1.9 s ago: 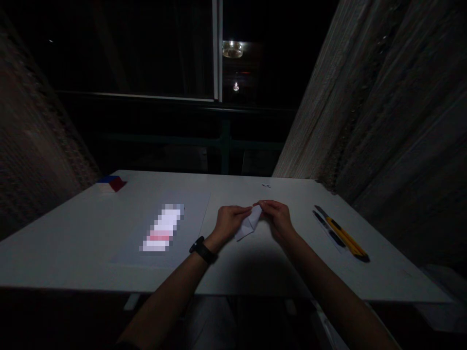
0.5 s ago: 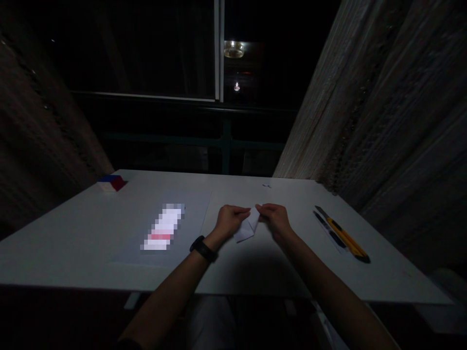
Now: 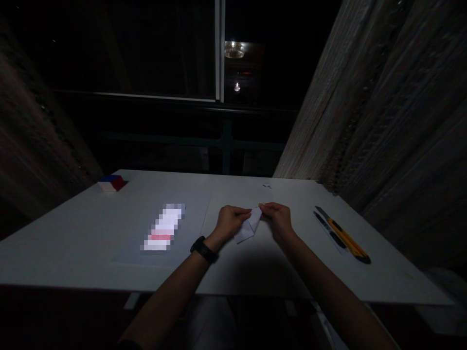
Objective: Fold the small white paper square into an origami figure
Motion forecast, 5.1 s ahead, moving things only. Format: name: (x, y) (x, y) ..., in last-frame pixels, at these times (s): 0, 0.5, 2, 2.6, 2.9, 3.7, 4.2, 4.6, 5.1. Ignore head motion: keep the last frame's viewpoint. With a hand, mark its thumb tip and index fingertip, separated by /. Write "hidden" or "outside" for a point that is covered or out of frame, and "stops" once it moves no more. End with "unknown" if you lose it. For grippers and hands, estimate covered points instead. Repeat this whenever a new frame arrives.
folded white paper: (250, 225) (248, 224) (245, 219) (243, 216) (241, 223) (244, 235) (251, 227) stops
left hand: (250, 215)/(251, 211) (249, 213)/(249, 208) (244, 208)/(243, 205) (243, 206)/(241, 203) (247, 208)/(243, 212) (254, 221)/(248, 221) (254, 217)/(257, 210) stops
right hand: (260, 206)/(261, 208) (255, 209)/(257, 214) (249, 214)/(252, 223) (249, 215)/(251, 224) (248, 219)/(252, 228) (252, 214)/(256, 216) (259, 208)/(262, 212) stops

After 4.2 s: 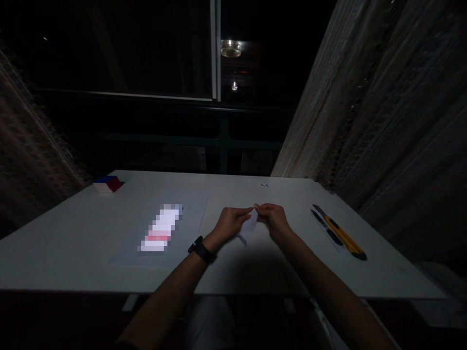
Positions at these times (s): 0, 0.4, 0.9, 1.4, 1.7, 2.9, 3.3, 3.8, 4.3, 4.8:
folded white paper: (248, 227) (249, 228) (248, 228) (246, 225) (247, 226) (243, 225) (235, 230) (234, 227) (234, 227) (237, 223)
left hand: (251, 216)/(254, 209) (252, 218)/(255, 212) (251, 218)/(253, 211) (248, 213)/(249, 207) (249, 215)/(250, 209) (247, 212)/(245, 212) (244, 208)/(239, 213) (239, 203)/(239, 208) (235, 202)/(235, 204) (245, 209)/(243, 214)
right hand: (256, 207)/(259, 211) (256, 208)/(261, 212) (256, 207)/(259, 211) (251, 209)/(255, 215) (252, 209)/(257, 214) (248, 213)/(254, 221) (241, 221)/(247, 226) (242, 222)/(247, 228) (242, 224)/(247, 229) (245, 219)/(250, 226)

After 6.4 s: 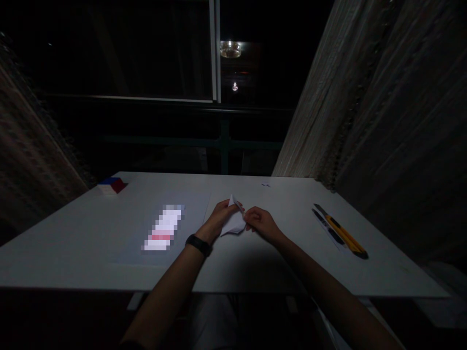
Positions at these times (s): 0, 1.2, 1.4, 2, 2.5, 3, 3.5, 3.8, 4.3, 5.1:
folded white paper: (234, 220) (248, 217) (246, 220) (243, 224) (242, 232) (243, 228) (241, 225) (242, 221) (240, 219) (247, 209)
left hand: (241, 208)/(242, 206) (245, 214)/(247, 208) (244, 215)/(247, 209) (240, 214)/(244, 213) (249, 217)/(246, 222) (248, 213)/(243, 223) (245, 206)/(246, 217) (246, 215)/(243, 220) (243, 212)/(237, 220) (242, 206)/(242, 212)
right hand: (244, 217)/(246, 218) (258, 214)/(253, 208) (261, 216)/(256, 210) (260, 221)/(254, 217) (255, 223)/(253, 223) (252, 218)/(249, 208) (255, 212)/(252, 210) (255, 214)/(255, 213) (261, 207)/(261, 211) (253, 211)/(253, 208)

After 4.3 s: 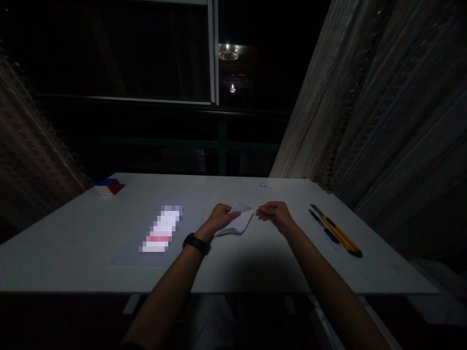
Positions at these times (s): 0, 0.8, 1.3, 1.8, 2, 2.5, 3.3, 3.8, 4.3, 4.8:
folded white paper: (239, 220) (246, 210) (243, 212) (247, 218) (246, 218) (249, 216) (247, 215) (246, 220) (248, 219) (251, 219)
left hand: (241, 213)/(236, 221) (241, 207)/(241, 213) (240, 204)/(239, 203) (245, 211)/(245, 207) (244, 212)/(245, 207) (245, 212)/(244, 205) (243, 210)/(241, 204) (244, 210)/(245, 205) (245, 214)/(246, 207) (245, 212)/(248, 207)
right hand: (259, 208)/(259, 211) (252, 212)/(251, 209) (251, 211)/(251, 211) (253, 211)/(254, 206) stops

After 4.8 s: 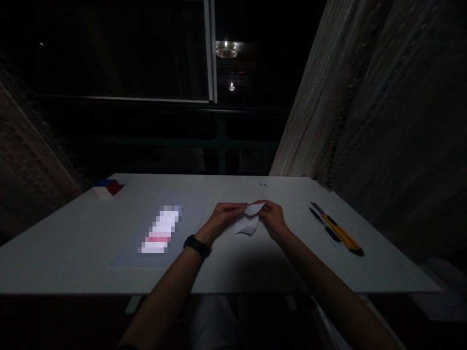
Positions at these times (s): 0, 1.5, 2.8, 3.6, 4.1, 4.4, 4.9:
right hand: (254, 211)/(254, 205) (249, 215)/(249, 205) (250, 209)/(248, 211) (252, 207)/(250, 211) (254, 208)/(249, 214) (248, 214)/(245, 212) (250, 211)/(246, 210)

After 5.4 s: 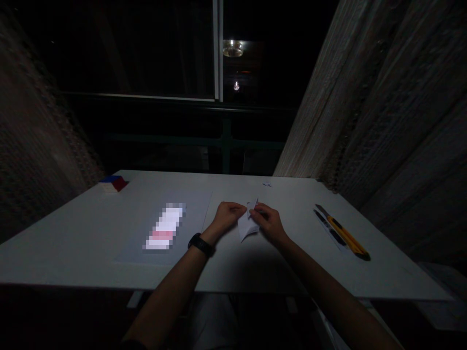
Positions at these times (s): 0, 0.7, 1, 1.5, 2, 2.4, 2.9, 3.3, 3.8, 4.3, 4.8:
folded white paper: (248, 221) (252, 218) (251, 217) (247, 214) (248, 216) (247, 218) (246, 220) (246, 224) (248, 228) (248, 230) (248, 233)
left hand: (246, 210)/(246, 211) (252, 214)/(254, 204) (251, 213)/(250, 201) (247, 209)/(247, 202) (246, 211)/(248, 206) (247, 212)/(247, 209) (247, 212)/(247, 206) (248, 214)/(246, 215) (251, 217)/(248, 219) (251, 219)/(247, 221) (251, 223)/(247, 223)
right hand: (252, 213)/(249, 212) (253, 212)/(251, 207) (254, 211)/(250, 207) (256, 210)/(260, 204) (259, 211)/(255, 205) (258, 212)/(255, 209) (251, 214)/(252, 204) (251, 214)/(252, 211) (252, 214)/(254, 216) (252, 214)/(252, 217) (250, 216)/(250, 219)

